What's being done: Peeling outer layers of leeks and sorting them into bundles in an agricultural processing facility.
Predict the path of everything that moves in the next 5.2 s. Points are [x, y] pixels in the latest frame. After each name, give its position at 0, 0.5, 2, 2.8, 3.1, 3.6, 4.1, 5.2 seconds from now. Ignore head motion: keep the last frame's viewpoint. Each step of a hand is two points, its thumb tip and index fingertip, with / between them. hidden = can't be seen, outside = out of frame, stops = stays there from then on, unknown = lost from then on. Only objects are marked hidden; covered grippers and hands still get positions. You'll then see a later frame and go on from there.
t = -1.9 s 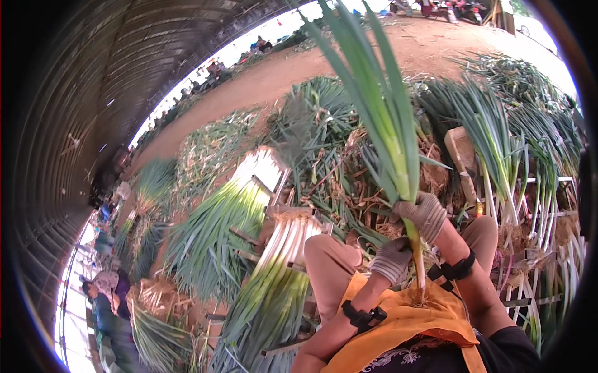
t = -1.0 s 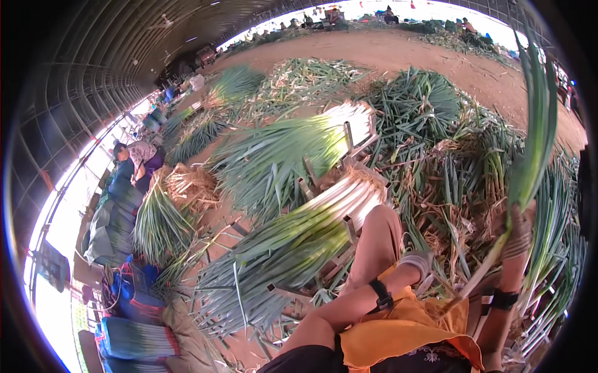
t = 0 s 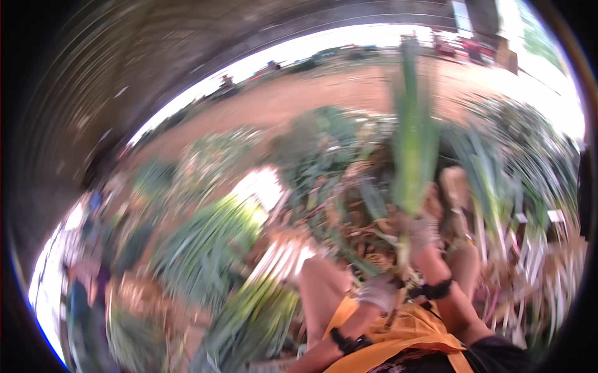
long green leek: [409, 210] [411, 205] [390, 215] [395, 217] [390, 221] [400, 220] [396, 223] [403, 210]
left hand: [399, 286]/[397, 283] [398, 268]/[393, 266] [380, 279]/[381, 281] [395, 268]/[393, 267] [389, 271]/[388, 272] [392, 267]/[391, 261] [388, 268]/[387, 269] [398, 230]/[395, 227]
right hand: [398, 216]/[398, 212] [400, 207]/[399, 208] [379, 213]/[378, 215] [392, 231]/[386, 224] [386, 234]/[386, 227] [396, 228]/[394, 224] [390, 233]/[392, 226] [405, 212]/[396, 206]

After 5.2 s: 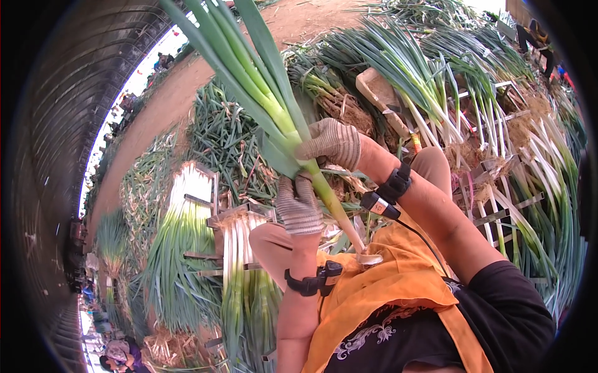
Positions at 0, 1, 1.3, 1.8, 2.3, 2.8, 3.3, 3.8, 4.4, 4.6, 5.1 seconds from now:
long green leek: [299, 151] [299, 156] [311, 148] [239, 202] [169, 213] [239, 219] [259, 215] [230, 214] [191, 219] [212, 225] [257, 237]
left hand: [306, 173]/[303, 171] [311, 188]/[310, 184] [370, 253]/[382, 246] [232, 163]/[240, 147] [163, 176]/[166, 176] [238, 195]/[243, 168] [252, 194]/[258, 163] [220, 183]/[218, 172] [179, 199]/[184, 200] [194, 216]/[200, 218] [242, 232]/[247, 238]
right hand: [295, 155]/[288, 150] [288, 163]/[294, 155] [296, 147]/[302, 145] [331, 250]/[324, 240] [361, 213]/[352, 201] [297, 243]/[295, 238] [320, 239]/[317, 225] [334, 243]/[335, 236] [351, 244]/[341, 233] [353, 252]/[338, 234] [413, 269]/[412, 266]

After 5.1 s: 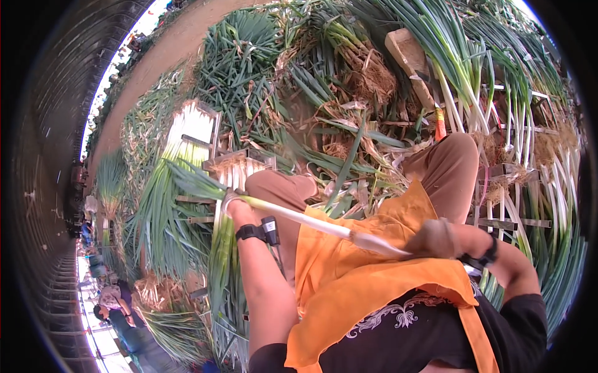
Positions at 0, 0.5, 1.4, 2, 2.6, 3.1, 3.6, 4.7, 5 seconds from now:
long green leek: [241, 199] [233, 210] [234, 246] [238, 224] [246, 225] stops
thick green leek: hidden hidden [320, 101] [301, 97] [304, 120] [237, 106] [276, 105] [303, 112] [318, 111]
left hand: [228, 187]/[233, 192] [219, 193]/[226, 198] [219, 220]/[226, 221] [219, 195]/[216, 181] [295, 100]/[287, 96] [225, 81]/[228, 86] [271, 89]/[267, 82] [294, 140]/[310, 130] [318, 123]/[334, 117]
right hand: [409, 262]/[409, 257] [429, 110]/[427, 109] [335, 135]/[337, 144] [369, 189]/[366, 184] [324, 125]/[322, 121] [369, 152]/[367, 144] [329, 171]/[324, 169] [357, 176]/[350, 173] [362, 175]/[363, 160]

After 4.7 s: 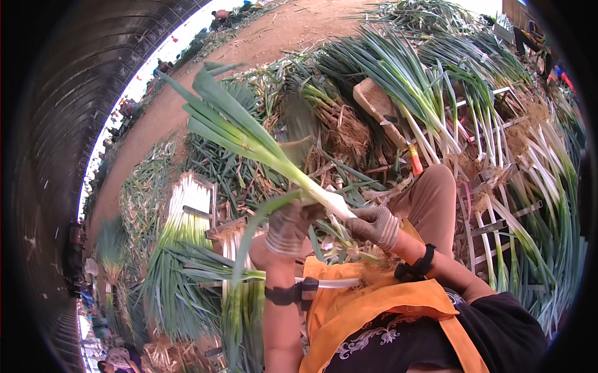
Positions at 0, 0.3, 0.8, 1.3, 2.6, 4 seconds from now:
thick green leek: [299, 177] [311, 175] [289, 186] [193, 182] [299, 196] [229, 231]
left hand: [295, 200]/[306, 190] [311, 185]/[323, 178] [281, 168]/[292, 170] [171, 151]/[186, 151] [299, 185]/[296, 177] [219, 220]/[221, 221]
right hand: [349, 222]/[343, 221] [353, 221]/[353, 209] [332, 205]/[326, 223] [378, 226]/[377, 223] [370, 253]/[369, 250] [330, 268]/[317, 257]

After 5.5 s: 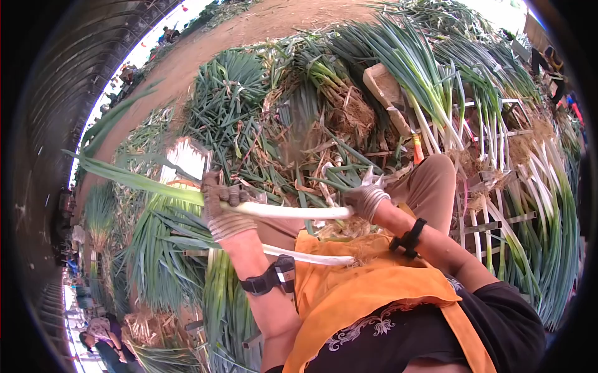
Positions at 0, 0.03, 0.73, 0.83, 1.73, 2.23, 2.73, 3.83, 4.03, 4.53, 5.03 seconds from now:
thick green leek: [222, 203] [217, 203] [243, 200] [252, 199] [213, 233] [223, 223] [206, 236] [249, 214] [206, 228] [224, 271] [233, 267]
left hand: [206, 175]/[211, 171] [202, 177]/[208, 172] [227, 183]/[238, 188] [245, 183]/[254, 188] [212, 225]/[223, 222] [197, 210]/[207, 202] [186, 230]/[191, 215] [239, 207]/[242, 198] [185, 217]/[196, 207] [199, 267]/[207, 255] [212, 257]/[219, 250]
right hand: [349, 204]/[348, 201] [352, 206]/[353, 202] [349, 232]/[352, 229] [358, 232]/[360, 230] [360, 208]/[351, 203] [344, 231]/[340, 217] [383, 169]/[373, 162] [303, 218]/[298, 214] [377, 184]/[377, 179] [342, 269]/[327, 255] [374, 227]/[369, 228]

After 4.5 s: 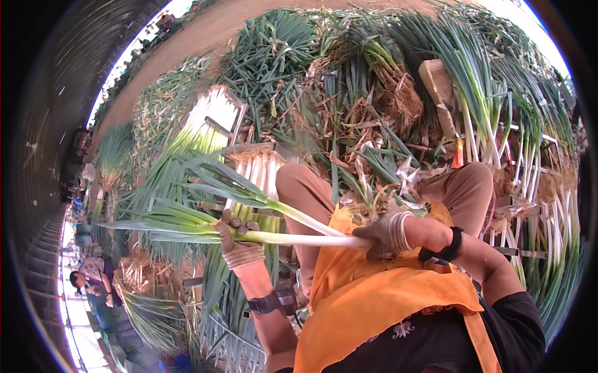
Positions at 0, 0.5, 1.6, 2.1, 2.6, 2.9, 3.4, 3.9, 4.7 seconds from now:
long green leek: [277, 206] [277, 206] [277, 206] [285, 202] [293, 189] [303, 191] [323, 183] [329, 205] [296, 232]
thick green leek: [245, 236] [254, 232] [273, 244] [284, 230] [289, 200] [298, 198] [318, 197] [324, 215] [296, 241]
left hand: [216, 226]/[227, 214] [230, 217]/[240, 211] [265, 232]/[264, 222] [277, 220]/[279, 212] [280, 188]/[288, 191] [290, 189]/[295, 193] [308, 206]/[311, 176] [306, 216]/[308, 210] [307, 233]/[310, 205]
right hand: [371, 256]/[357, 238] [409, 220]/[403, 220] [363, 117]/[353, 107] [330, 232]/[335, 227] [353, 240]/[345, 225] [391, 246]/[379, 220] [439, 216]/[424, 192] [435, 205]/[428, 187] [385, 189]/[369, 173]

